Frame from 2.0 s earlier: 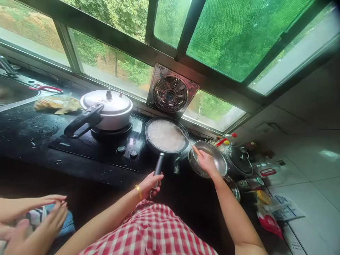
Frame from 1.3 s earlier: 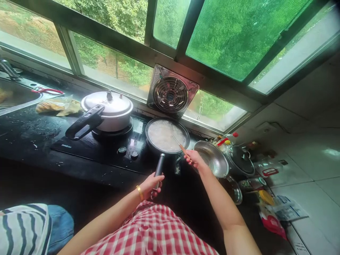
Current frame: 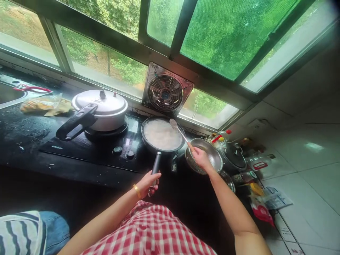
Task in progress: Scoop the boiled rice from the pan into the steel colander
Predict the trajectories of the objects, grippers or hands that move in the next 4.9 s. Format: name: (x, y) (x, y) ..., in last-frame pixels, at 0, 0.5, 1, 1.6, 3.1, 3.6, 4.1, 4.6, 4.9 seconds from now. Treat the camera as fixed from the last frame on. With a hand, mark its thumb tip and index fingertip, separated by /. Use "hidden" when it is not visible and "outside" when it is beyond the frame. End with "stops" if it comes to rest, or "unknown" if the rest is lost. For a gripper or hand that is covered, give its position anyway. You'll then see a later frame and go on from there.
metal spatula with wooden handle: (183, 136) (187, 147) (180, 153) (176, 145) (172, 138) (173, 146) (186, 149) (188, 155) (184, 149)
right hand: (193, 152)/(191, 152) (196, 157)/(196, 160) (192, 158)/(189, 160) (187, 153)/(184, 153) (181, 148)/(177, 147) (188, 160)/(182, 154) (209, 165)/(202, 158) (207, 167)/(199, 161) (201, 162)/(195, 157)

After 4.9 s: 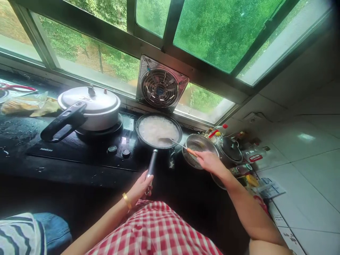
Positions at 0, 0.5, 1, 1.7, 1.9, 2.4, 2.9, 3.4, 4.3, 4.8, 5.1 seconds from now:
metal spatula with wooden handle: (181, 145) (177, 138) (166, 135) (170, 147) (176, 149) (180, 140) (168, 133) (166, 143) (180, 142) (168, 134) (166, 139)
right hand: (197, 158)/(192, 153) (187, 150)/(184, 143) (176, 146)/(172, 140) (190, 159)/(183, 157) (197, 160)/(190, 158) (194, 151)/(191, 149) (177, 144)/(174, 138) (181, 155)/(174, 149) (193, 154)/(190, 150) (178, 145)/(174, 141) (178, 151)/(173, 145)

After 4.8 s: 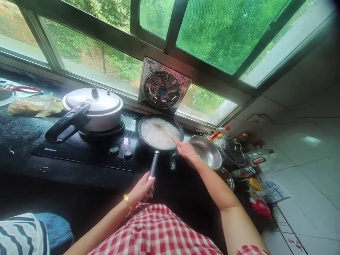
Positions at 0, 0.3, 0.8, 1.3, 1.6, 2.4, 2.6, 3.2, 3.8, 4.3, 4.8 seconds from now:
metal spatula with wooden handle: (170, 135) (168, 141) (179, 151) (180, 142) (174, 137) (169, 145) (174, 150) (182, 144) (171, 135) (170, 145) (182, 150)
left hand: (156, 176)/(153, 172) (156, 177)/(153, 174) (114, 154)/(115, 152) (122, 156)/(123, 155) (143, 169)/(144, 168) (156, 177)/(153, 181) stops
right hand: (179, 147)/(176, 143) (180, 153)/(175, 147) (197, 168)/(190, 159) (192, 156)/(188, 149) (183, 148)/(180, 142) (184, 159)/(178, 152) (190, 164)/(184, 159) (195, 157)/(191, 153) (179, 146)/(176, 142) (184, 157)/(178, 154) (201, 163)/(195, 163)

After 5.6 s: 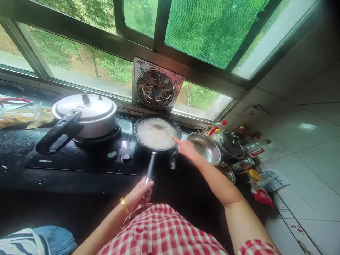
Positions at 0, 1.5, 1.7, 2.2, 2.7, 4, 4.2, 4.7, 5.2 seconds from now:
metal spatula with wooden handle: (169, 135) (181, 142) (181, 136) (182, 139) (173, 149) (179, 146) (180, 143) (182, 140) (176, 150)
right hand: (180, 146)/(176, 140) (194, 152)/(191, 152) (194, 148)/(190, 147) (190, 148)/(189, 150) (185, 156)/(182, 156) (193, 160)/(189, 157) (192, 158)/(189, 154) (189, 150)/(188, 151) (188, 154)/(186, 156)

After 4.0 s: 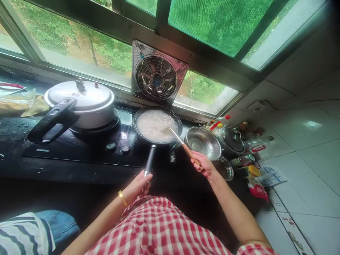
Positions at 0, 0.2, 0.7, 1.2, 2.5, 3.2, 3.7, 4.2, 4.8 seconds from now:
metal spatula with wooden handle: (180, 140) (181, 137) (183, 134) (176, 144) (172, 141) (173, 142) (173, 142) (173, 141) (183, 131)
steel colander: (203, 144) (203, 144) (203, 144) (203, 144) (203, 144) (202, 144) (199, 137) stops
left hand: (153, 173)/(151, 176) (153, 173)/(151, 176) (153, 173)/(150, 176) (153, 173)/(150, 176) (154, 173)/(151, 176) (156, 173)/(152, 172) (155, 173)/(153, 172) (154, 174)/(152, 174) (123, 153)/(123, 151)
right hand: (193, 155)/(189, 151) (193, 152)/(190, 148) (190, 145)/(188, 146) (188, 148)/(186, 150) (182, 157)/(179, 154) (200, 159)/(201, 156) (195, 156)/(194, 153) (181, 156)/(179, 151) (195, 146)/(192, 141)

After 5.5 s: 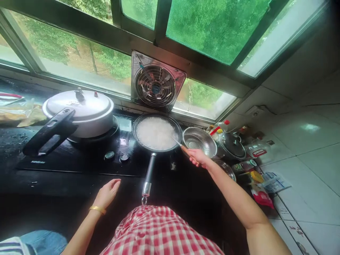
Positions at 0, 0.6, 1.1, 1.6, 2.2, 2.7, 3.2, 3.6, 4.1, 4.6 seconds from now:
metal spatula with wooden handle: (180, 145) (167, 146) (172, 148) (178, 141) (166, 140) (169, 148) (181, 151) (179, 136) (164, 137) (173, 147)
left hand: (120, 182)/(121, 182) (123, 161)/(122, 158) (129, 157)/(124, 154) (128, 156)/(123, 153) (116, 175)/(114, 171) (115, 179)/(113, 177) (117, 181)/(114, 178) (118, 178)/(115, 176) (110, 183)/(109, 181) (111, 182)/(110, 180)
right hand: (186, 152)/(184, 151) (176, 153)/(172, 152) (186, 161)/(181, 158) (190, 159)/(189, 152) (184, 156)/(180, 146) (192, 163)/(185, 155) (204, 164)/(196, 157) (191, 150)/(188, 142) (179, 149)/(173, 143) (192, 157)/(185, 152)

